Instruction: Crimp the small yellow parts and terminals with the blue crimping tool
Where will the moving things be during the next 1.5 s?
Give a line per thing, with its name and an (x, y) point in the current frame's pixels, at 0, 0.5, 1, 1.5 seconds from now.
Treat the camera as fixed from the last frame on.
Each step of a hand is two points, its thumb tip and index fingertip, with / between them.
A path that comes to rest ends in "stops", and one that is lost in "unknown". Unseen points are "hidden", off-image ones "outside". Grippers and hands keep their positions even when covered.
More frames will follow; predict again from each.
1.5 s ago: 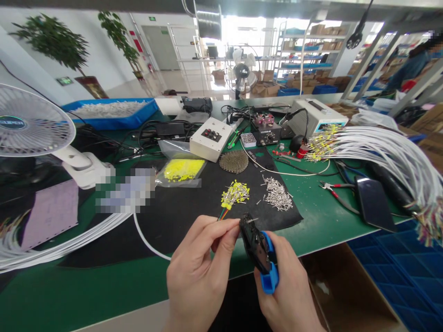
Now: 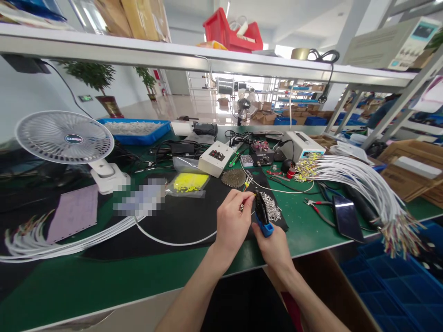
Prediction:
blue-handled crimping tool: (262, 219) (274, 232) (278, 237) (304, 211)
left hand: (252, 198)/(256, 198) (252, 204)/(256, 204) (256, 206)/(261, 205) (241, 213)/(241, 210)
right hand: (253, 223)/(258, 235) (266, 238)/(261, 231) (272, 243)/(265, 244) (296, 215)/(302, 203)

